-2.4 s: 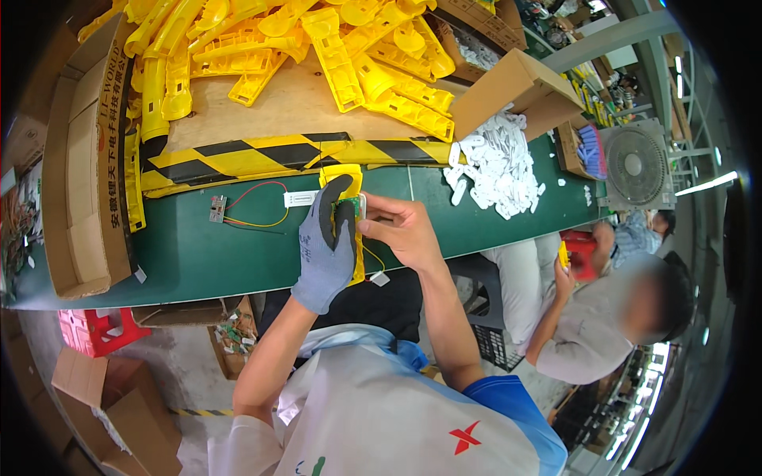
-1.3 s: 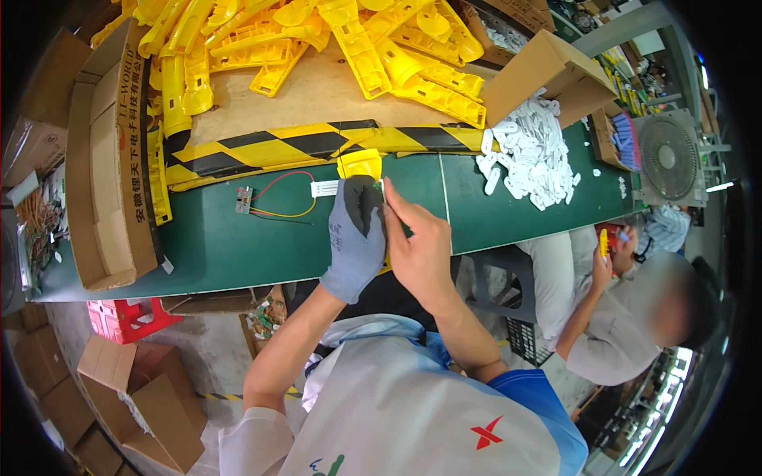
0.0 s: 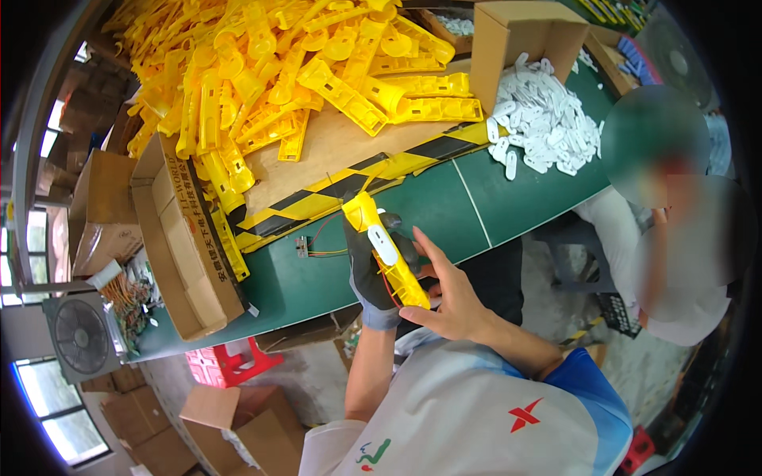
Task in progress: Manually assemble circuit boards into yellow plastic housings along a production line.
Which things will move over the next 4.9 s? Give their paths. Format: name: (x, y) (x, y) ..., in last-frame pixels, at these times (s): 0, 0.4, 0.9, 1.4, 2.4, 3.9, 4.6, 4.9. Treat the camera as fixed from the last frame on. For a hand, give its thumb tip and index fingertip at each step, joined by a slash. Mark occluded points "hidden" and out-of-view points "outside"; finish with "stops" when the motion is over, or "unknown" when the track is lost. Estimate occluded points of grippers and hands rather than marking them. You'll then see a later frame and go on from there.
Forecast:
yellow plastic housing: (385, 252) (543, 169) (607, 129) (600, 126) stops
green circuit board with wires: hidden (538, 150) (605, 116) (597, 113) stops
green circuit board with wires: (304, 246) (304, 246) (304, 246) (304, 246) (303, 260) (450, 217) (390, 201) (393, 201)
yellow plastic housing: (343, 96) (343, 96) (343, 96) (343, 96) (343, 96) (326, 152) (388, 222) (392, 222)
left hand: (364, 238)/(360, 209) (393, 250)/(377, 217) (328, 272)/(301, 245) (320, 275)/(292, 257) (298, 263)/(289, 250) (341, 132)/(324, 126) (370, 202)/(401, 205) (372, 205)/(400, 209)
right hand: (404, 311)/(420, 230) (548, 202)/(554, 180) (616, 146)/(621, 134) (654, 83)/(651, 62) (373, 261)/(359, 212) (455, 219)/(451, 206) (399, 198)/(395, 192) (404, 197)/(400, 192)

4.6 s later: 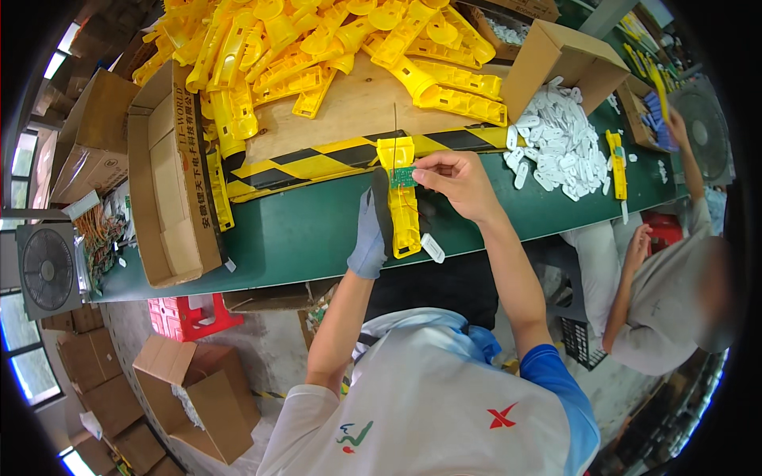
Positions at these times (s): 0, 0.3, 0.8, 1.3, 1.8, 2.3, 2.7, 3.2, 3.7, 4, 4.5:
green circuit board with wires: (404, 177) (407, 178) (396, 177) (400, 180) (412, 189) (415, 192) (410, 191) (404, 193) (415, 194) (421, 189) (425, 195)
yellow plastic housing: (400, 198) (401, 198) (391, 200) (393, 202) (400, 211) (407, 210) (407, 209) (399, 211) (405, 211) (409, 208) (421, 212)
white oval plastic cover: hidden hidden hidden hidden hidden (511, 169) (431, 202) (431, 207) (436, 191) (437, 187) (435, 194)
left hand: (386, 174)/(414, 184) (385, 177)/(410, 189) (390, 181)/(401, 182) (386, 177)/(416, 190) (405, 184)/(418, 183) (407, 186)/(417, 181) (414, 194)/(410, 180) (417, 200)/(407, 184) (405, 192)/(408, 184) stops
right hand: (416, 177)/(412, 170) (420, 177)/(416, 171) (409, 177)/(411, 174) (410, 181)/(415, 183) (516, 171)/(519, 174) (509, 174)/(513, 173) (437, 204)/(434, 201) (437, 208)/(435, 208) (441, 197)/(441, 195) (438, 198)/(438, 196) (436, 206)/(435, 182)

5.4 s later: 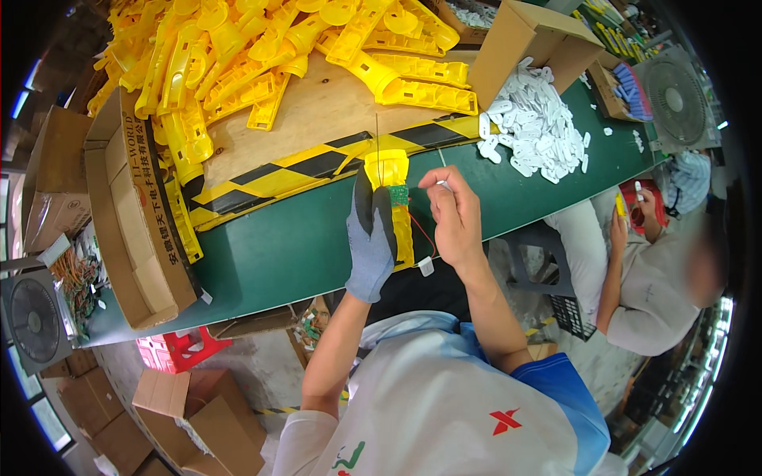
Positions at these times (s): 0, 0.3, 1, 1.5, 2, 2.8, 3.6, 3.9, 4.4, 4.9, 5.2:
green circuit board with wires: (398, 195) (396, 193) (398, 187) (391, 187) (385, 188) (391, 191) (390, 190) (386, 193) (382, 189) (394, 185) (396, 183)
white oval plastic cover: (442, 186) (430, 196) (433, 184) (436, 174) (414, 198) (423, 196) (418, 199) (415, 198) (415, 175) (410, 187) (417, 185)
right hand: (427, 188)/(424, 185) (399, 203)/(407, 184) (393, 198)/(404, 186) (426, 177)/(419, 184) (407, 202)/(405, 190) (416, 196)/(418, 193) (408, 203)/(409, 198) (406, 202)/(404, 200) (412, 182)/(407, 179) (416, 195)/(407, 181) (417, 198)/(413, 187)

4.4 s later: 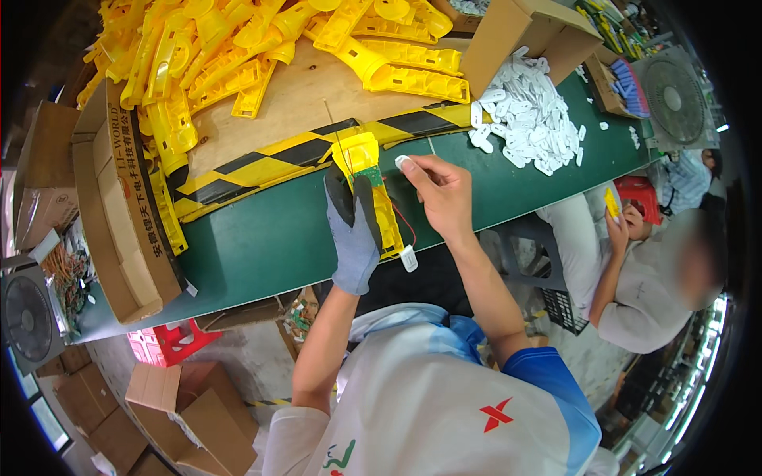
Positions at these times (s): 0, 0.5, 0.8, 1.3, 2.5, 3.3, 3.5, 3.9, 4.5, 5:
green circuit board with wires: (369, 177) (380, 174) (380, 173) hidden (387, 175) (384, 176) (384, 177) (383, 178) (381, 181) (413, 178)
yellow plastic housing: (374, 196) (380, 191) (382, 192) (381, 189) (383, 195) (383, 197) (382, 199) (381, 201) (379, 200) (420, 186)
white oval plastic cover: (404, 163) (398, 175) (405, 173) (408, 171) (398, 172) (394, 175) (393, 174) (391, 176) (389, 177) hidden
left hand: (363, 181)/(355, 166) (370, 179)/(354, 154) (378, 176)/(355, 153) (380, 179)/(358, 154) (382, 183)/(379, 155) (377, 185)/(376, 170) (374, 185)/(375, 170) (375, 183)/(375, 172) (375, 186)/(373, 174) (402, 194)/(378, 164)
right hand: (400, 170)/(394, 167) (404, 184)/(395, 169) (405, 186)/(401, 175) (408, 180)/(409, 175) (396, 191)/(391, 158) (397, 188)/(390, 161) (396, 188)/(389, 163) (394, 189)/(389, 165) (391, 193)/(385, 169) (424, 229)/(435, 168)

